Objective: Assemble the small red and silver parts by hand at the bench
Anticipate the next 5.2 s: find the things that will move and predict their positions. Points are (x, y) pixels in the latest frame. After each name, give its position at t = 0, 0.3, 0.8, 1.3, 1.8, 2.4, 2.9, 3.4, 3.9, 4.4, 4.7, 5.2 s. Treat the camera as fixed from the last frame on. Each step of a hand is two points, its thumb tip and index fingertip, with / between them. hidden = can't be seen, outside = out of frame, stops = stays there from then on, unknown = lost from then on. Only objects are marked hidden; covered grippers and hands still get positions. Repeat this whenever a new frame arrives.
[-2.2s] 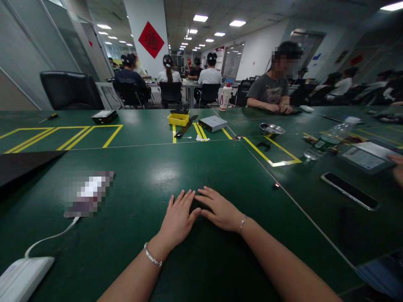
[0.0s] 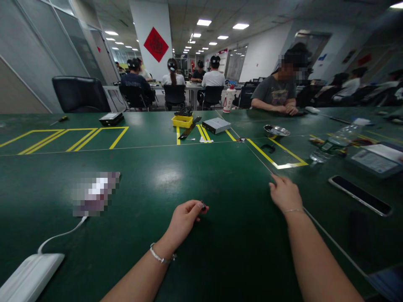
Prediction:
small silver metal part: (204, 206) (201, 203) (196, 203) (197, 198) (199, 205) (203, 203) (198, 202) (198, 202) (201, 202) (200, 208) (201, 206) (200, 201)
small red part: hidden hidden hidden (214, 196) (211, 200) stops
left hand: (202, 203)/(206, 208) (202, 206)/(200, 212) (199, 205)/(190, 208) (196, 201)/(199, 195) (200, 209)/(197, 205) (202, 207)/(202, 202) (200, 205)/(199, 199) (198, 205)/(200, 202) (199, 203)/(201, 206) (199, 212)/(200, 208) (201, 211)/(201, 208) (198, 203)/(202, 209)
right hand: (270, 182)/(270, 174) (276, 189)/(271, 184) (270, 188)/(267, 187) (216, 194)/(212, 195) (212, 198)/(210, 199) (211, 200)/(209, 201) stops

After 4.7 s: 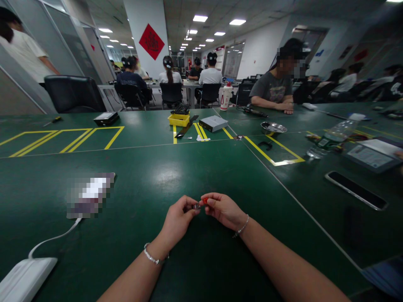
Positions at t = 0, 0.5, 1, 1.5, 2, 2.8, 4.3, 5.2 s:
left hand: (197, 210)/(197, 207) (194, 202)/(199, 208) (195, 205)/(195, 212) (198, 210)/(194, 209) (194, 203)/(199, 208) (197, 212)/(196, 207) (199, 209)/(200, 208) (196, 205)/(200, 202)

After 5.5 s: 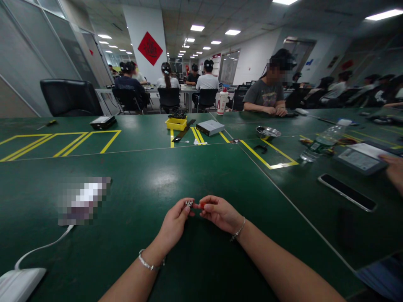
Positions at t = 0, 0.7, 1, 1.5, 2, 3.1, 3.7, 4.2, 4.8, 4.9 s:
small silver metal part: (189, 203) (190, 204) (188, 203) (193, 211) (192, 207) (193, 211) (191, 207) (186, 204) (188, 207) (188, 207)
left hand: (189, 207)/(194, 202) (192, 208)/(191, 205) (188, 205)/(191, 201) (194, 215)/(194, 208) (194, 212)/(196, 207) (196, 216)/(194, 212) (192, 212)/(195, 200) (187, 206)/(189, 199) (188, 208)/(194, 208) (190, 208)/(193, 204)

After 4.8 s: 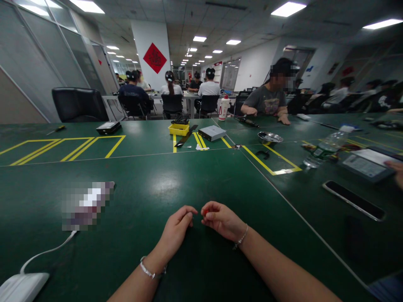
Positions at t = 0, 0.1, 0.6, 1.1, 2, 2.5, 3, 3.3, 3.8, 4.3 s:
left hand: (191, 214)/(196, 214) (193, 214)/(195, 210) (190, 210)/(193, 223) (195, 214)/(195, 214) (193, 221)/(190, 215) (191, 213)/(190, 207) (193, 222)/(191, 211) (192, 215)/(192, 211) (195, 223)/(192, 208) (194, 215)/(195, 209)
right hand: (207, 217)/(206, 210) (207, 216)/(206, 210) (206, 217)/(207, 211) (208, 213)/(206, 209) (208, 215)/(206, 209) (207, 215)/(207, 210) (208, 210)/(206, 208) (207, 213)/(205, 209) (207, 213)/(206, 209) (208, 208)/(205, 207)

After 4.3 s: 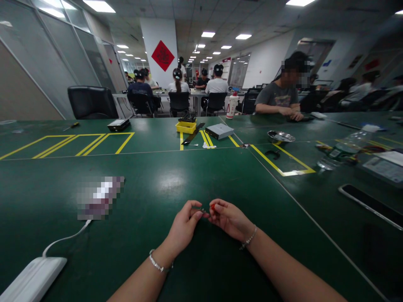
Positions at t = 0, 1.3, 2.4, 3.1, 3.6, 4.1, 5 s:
small silver metal part: (203, 211) (204, 212) (201, 210) hidden hidden (298, 195) hidden
small red part: (212, 207) (208, 209) (206, 209) (281, 182) (288, 188) (297, 196) (297, 196)
left hand: (201, 213)/(202, 206) (203, 217)/(203, 213) (201, 214)/(199, 211) (193, 207)/(191, 198) (193, 208)/(193, 202) (199, 216)/(199, 201) (197, 216)/(200, 205)
right hand: (215, 207)/(213, 205) (209, 213)/(209, 208) (210, 214)/(203, 209) (282, 185)/(279, 183) (292, 194)/(289, 192) (206, 221)/(201, 202) (292, 193)/(297, 193)

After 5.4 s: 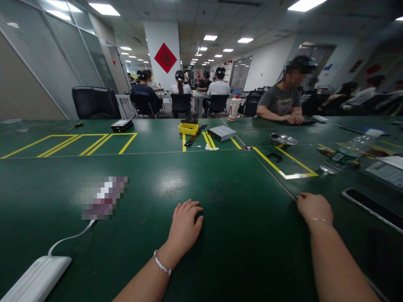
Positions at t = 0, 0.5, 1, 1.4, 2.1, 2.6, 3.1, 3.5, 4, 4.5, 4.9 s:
small silver metal part: hidden hidden (199, 207) (194, 208) (201, 206) (203, 209) (206, 211) (204, 213) (204, 217) (203, 208) (200, 207)
small red part: (302, 200) (302, 200) hidden hidden hidden (212, 209) (212, 210) (211, 211) (214, 208) (212, 210) (213, 213)
left hand: (200, 216)/(203, 210) (210, 224)/(210, 213) (201, 212)/(201, 211) (196, 209)/(198, 211) (201, 209)/(202, 209) (202, 212)/(204, 218) (204, 214)/(204, 212) (204, 218)/(203, 214) (202, 221)/(203, 217) (202, 211)/(201, 213) (195, 204)/(202, 219)
right hand: (297, 196)/(297, 196) (209, 212)/(208, 211) (267, 190)/(271, 181) (290, 197)/(286, 192) (218, 203)/(218, 201) (211, 210)/(211, 206) (212, 213)/(212, 207) (212, 215)/(211, 207) (215, 204)/(210, 208) (212, 216)/(211, 208) (211, 221)/(211, 212)

